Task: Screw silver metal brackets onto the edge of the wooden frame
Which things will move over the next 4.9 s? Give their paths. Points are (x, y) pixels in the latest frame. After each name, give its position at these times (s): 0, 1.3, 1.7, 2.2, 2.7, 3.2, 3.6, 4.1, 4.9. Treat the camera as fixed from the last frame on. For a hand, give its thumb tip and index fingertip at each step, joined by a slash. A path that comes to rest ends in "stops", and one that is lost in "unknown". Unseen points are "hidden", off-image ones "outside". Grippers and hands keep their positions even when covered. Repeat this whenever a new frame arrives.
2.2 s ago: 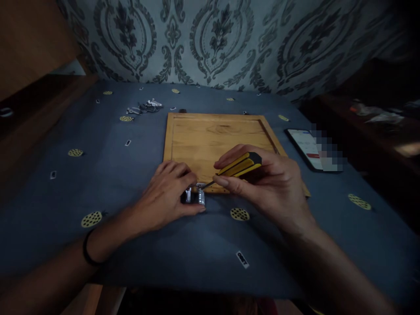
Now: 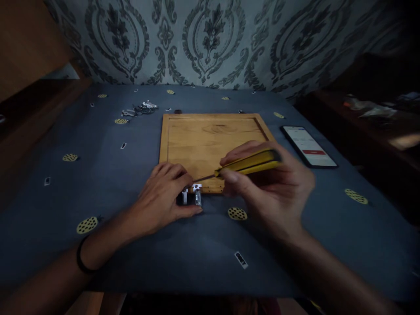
yellow and black screwdriver: (243, 166) (227, 162) (230, 166) (235, 162) (229, 163) (224, 167) (267, 152) (234, 164) (225, 165)
right hand: (213, 167)/(231, 169) (203, 171)/(217, 166) (204, 175)/(223, 175) (207, 167)/(227, 170) (202, 171)/(223, 176) (206, 184)/(219, 183) (232, 151)/(249, 160) (204, 171)/(224, 173) (211, 173)/(210, 163)

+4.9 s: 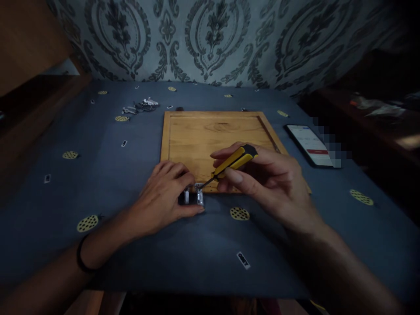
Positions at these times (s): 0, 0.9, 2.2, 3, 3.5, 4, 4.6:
yellow and black screwdriver: (230, 164) (238, 169) hidden (235, 169) (228, 170) (257, 170) (235, 171)
right hand: (215, 172)/(213, 162) (219, 168)/(224, 172) unknown

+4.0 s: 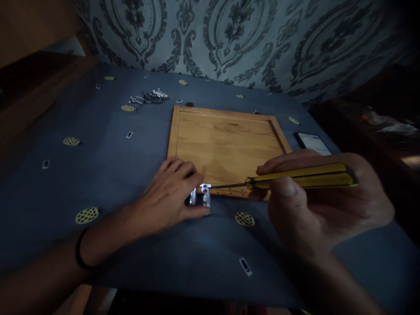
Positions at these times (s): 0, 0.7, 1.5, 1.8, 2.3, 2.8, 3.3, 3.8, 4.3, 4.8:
yellow and black screwdriver: (289, 179) (259, 178) (283, 180) (267, 180) (260, 180) (253, 177) (276, 177) (260, 180) (252, 178) (255, 185)
right hand: (263, 175)/(275, 175) (234, 176)/(246, 175) (256, 176)/(266, 178) (248, 173)/(260, 181) (240, 176)/(251, 185) (242, 183)/(243, 174) (257, 175)/(264, 175) (244, 178)/(250, 180) (239, 183)/(245, 167) (229, 187)/(253, 188)

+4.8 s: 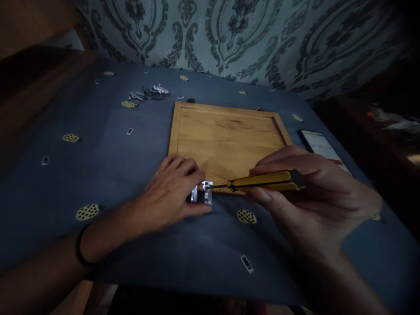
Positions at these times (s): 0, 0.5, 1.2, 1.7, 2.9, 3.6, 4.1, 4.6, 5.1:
yellow and black screwdriver: (260, 181) (259, 182) (322, 174) (268, 178) (263, 179) (260, 178) (261, 180) (288, 173) (267, 177)
right hand: (233, 184)/(258, 184) (234, 182)/(268, 189) (312, 167)/(299, 178) (252, 171)/(278, 184) (242, 178)/(271, 186) (245, 176)/(249, 174) (241, 178)/(254, 178) (266, 171)/(282, 170) (250, 173)/(267, 172)

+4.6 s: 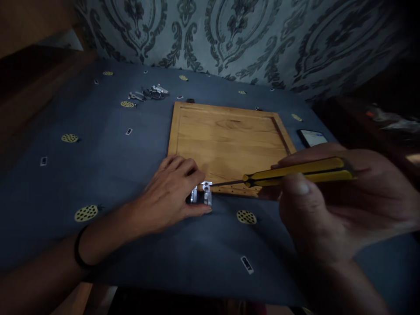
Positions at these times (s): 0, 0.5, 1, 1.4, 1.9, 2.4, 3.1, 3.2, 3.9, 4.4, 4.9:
yellow and black screwdriver: (289, 174) (268, 178) (270, 173) (263, 174) (279, 171) (276, 170) (271, 167) (270, 167) (270, 167) (272, 166) (274, 166)
left hand: (209, 208)/(202, 186) (209, 207)/(201, 186) (208, 206)/(203, 185) (209, 207)/(203, 185) (207, 207)/(202, 184) (206, 207)/(201, 185) (206, 207)/(200, 187) (205, 209)/(199, 186) (195, 208)/(196, 188) (198, 208)/(194, 188) (198, 213)/(197, 187)
right hand: (266, 172)/(282, 171) (250, 174)/(267, 173) (254, 168)/(268, 174) (250, 172)/(263, 175) (265, 165)/(276, 177) (257, 166)/(276, 175) (251, 169)/(268, 172) (250, 171)/(268, 174) (252, 171)/(268, 174) (253, 167)/(269, 173) (255, 167)/(271, 170)

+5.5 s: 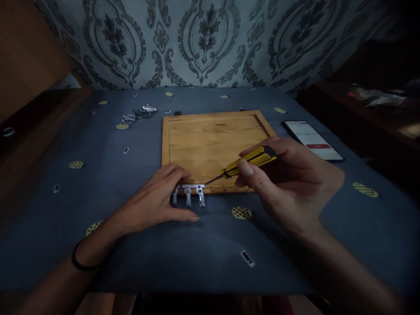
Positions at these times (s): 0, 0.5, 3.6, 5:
yellow and black screwdriver: (245, 164) (250, 151) (226, 153) (227, 154)
left hand: (199, 213)/(193, 183) (155, 145)/(152, 150) (128, 120)/(126, 116) (131, 133)/(129, 125)
right hand: (230, 161)/(246, 167) (240, 149)/(248, 153) (233, 142)/(234, 146) (233, 143)/(233, 148)

